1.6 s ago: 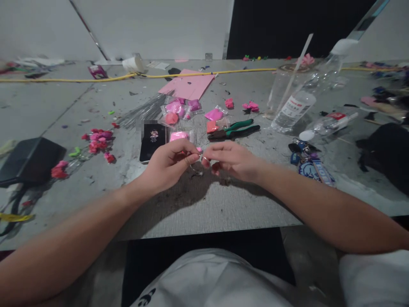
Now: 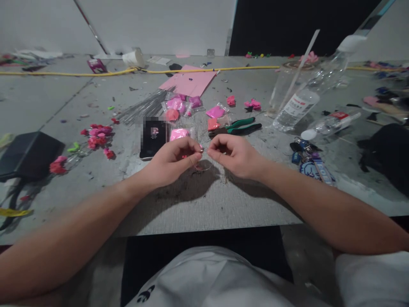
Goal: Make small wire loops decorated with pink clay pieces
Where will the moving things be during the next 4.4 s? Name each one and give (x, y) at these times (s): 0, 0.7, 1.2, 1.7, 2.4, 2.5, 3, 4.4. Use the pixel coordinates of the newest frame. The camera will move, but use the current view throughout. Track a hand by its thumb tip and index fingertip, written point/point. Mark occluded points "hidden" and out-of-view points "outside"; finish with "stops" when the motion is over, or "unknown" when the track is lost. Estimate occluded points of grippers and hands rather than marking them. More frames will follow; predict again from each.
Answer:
thin silver wire loop: (202, 161) (200, 159) (202, 159) (201, 164) (200, 161) (200, 160) (202, 164) (182, 139)
green-handled pliers: (235, 128) (235, 128) (235, 128) (235, 128) (235, 128) (235, 128) (235, 128) (222, 129)
left hand: (208, 157)/(202, 157) (200, 153)/(203, 158) (207, 157)/(205, 159) (201, 161)/(204, 167) (205, 156)/(204, 160) (203, 155)/(202, 159) (206, 158)/(203, 165) (190, 133)/(189, 136)
right hand: (203, 155)/(211, 156) (203, 158)/(209, 161) (211, 157)/(217, 164) (206, 168)/(213, 168) (202, 158)/(209, 158) (202, 158)/(210, 159) (204, 165)/(211, 163) (232, 150)/(216, 130)

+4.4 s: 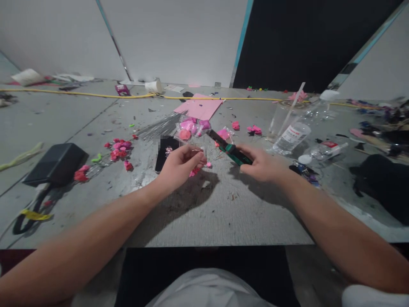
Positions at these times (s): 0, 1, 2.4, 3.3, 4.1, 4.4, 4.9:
thin silver wire loop: (199, 157) (191, 159) (197, 158) (187, 152) (191, 152) stops
green-handled pliers: (231, 150) (222, 164) (228, 156) (223, 160) (224, 156) (222, 158) (225, 154)
left hand: (207, 153)/(203, 155) (193, 155)/(204, 149) (201, 146)/(203, 158) (182, 132)/(187, 138) (185, 132)/(190, 147) (187, 133)/(190, 149) (187, 135)/(187, 149)
right hand: (239, 169)/(225, 151) (238, 177)/(224, 168) (243, 168)/(228, 160) (241, 176)/(222, 164) (240, 174)/(224, 161) (241, 176)/(222, 163) (243, 172)/(227, 160)

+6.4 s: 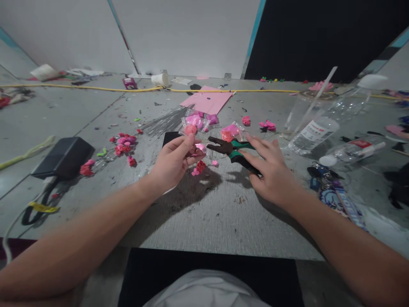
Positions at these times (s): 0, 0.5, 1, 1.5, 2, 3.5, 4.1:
green-handled pliers: (235, 151) (237, 153) (235, 157) (233, 161) (233, 160) (236, 156) (242, 160)
left hand: (196, 133)/(196, 146) (196, 134)/(193, 147) (202, 141)/(200, 153) (195, 135)/(192, 147) (196, 139)/(193, 148) (202, 140)/(202, 146) (202, 146)/(206, 150)
right hand: (254, 171)/(236, 153) (247, 174)/(248, 171) unknown

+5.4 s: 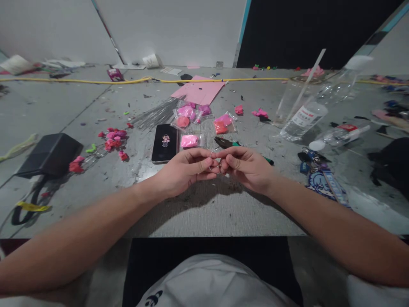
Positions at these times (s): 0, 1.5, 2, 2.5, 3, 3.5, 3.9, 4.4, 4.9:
thin silver wire loop: (217, 164) (216, 165) (202, 160) (194, 149) stops
green-handled pliers: (238, 148) (238, 148) (238, 153) (230, 143) (229, 150) stops
left hand: (217, 161)/(216, 159) (218, 165)/(217, 165) (208, 151)/(205, 156) (198, 144)/(197, 149) (200, 144)/(199, 148) (199, 144)/(198, 147) (200, 145)/(198, 150) (201, 146)/(199, 153) (194, 144)/(199, 141)
right hand: (225, 159)/(219, 157) (222, 167)/(217, 162) (246, 165)/(247, 161) (245, 160)/(232, 152) (240, 162)/(229, 157) (239, 164)/(225, 159) (239, 161)/(226, 156) (242, 160)/(229, 155) (240, 161)/(230, 156)

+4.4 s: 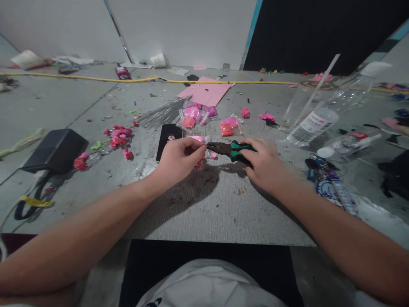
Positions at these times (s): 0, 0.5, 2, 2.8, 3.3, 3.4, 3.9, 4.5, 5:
thin silver wire loop: (200, 153) (201, 150) (199, 152) (191, 171) (193, 169) (193, 169) (195, 163) (218, 184) (218, 177)
green-handled pliers: (234, 152) (234, 153) (234, 153) (238, 175) (237, 175) (238, 174) (239, 167) (258, 146) (256, 146)
left hand: (208, 148)/(205, 156) (201, 146)/(206, 143) (199, 144)/(199, 149) (203, 156)/(208, 162) (201, 154)/(210, 160) (199, 152)/(210, 161) (202, 149)/(208, 153) (225, 179)/(234, 182) (222, 185)/(237, 171)
right hand: (248, 164)/(235, 158) (246, 164)/(236, 160) (247, 169)/(235, 162) (249, 197)/(234, 193) (250, 196)/(233, 192) (249, 195)/(235, 192) (253, 185)/(242, 185) (255, 157)/(263, 155) (211, 133)/(215, 139)

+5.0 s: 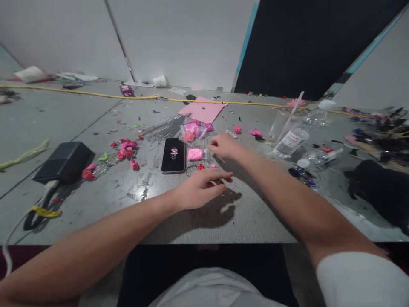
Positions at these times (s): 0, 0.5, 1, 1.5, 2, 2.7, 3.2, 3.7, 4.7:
thin silver wire loop: (219, 184) (214, 184) (209, 176) (213, 181) (215, 194) (216, 190) (215, 189) (213, 185) (215, 183)
straight thin silver wire: hidden hidden hidden hidden hidden (153, 109) (151, 111) (162, 101) (257, 140)
left hand: (222, 191)/(234, 179) (219, 183)/(229, 182) (218, 174)/(223, 174) (219, 183)/(225, 182) (223, 203)/(228, 204) (224, 196)/(227, 197) (223, 194)/(226, 195) (221, 189)/(225, 190) (224, 171)/(220, 175)
right hand: (209, 147)/(213, 152) (195, 146)/(197, 140) (215, 137)/(214, 138) (202, 134)/(200, 133) (169, 134)/(166, 136) (152, 103)/(148, 106) (152, 106)/(149, 113) (162, 100)/(158, 101) (265, 130)/(270, 131)

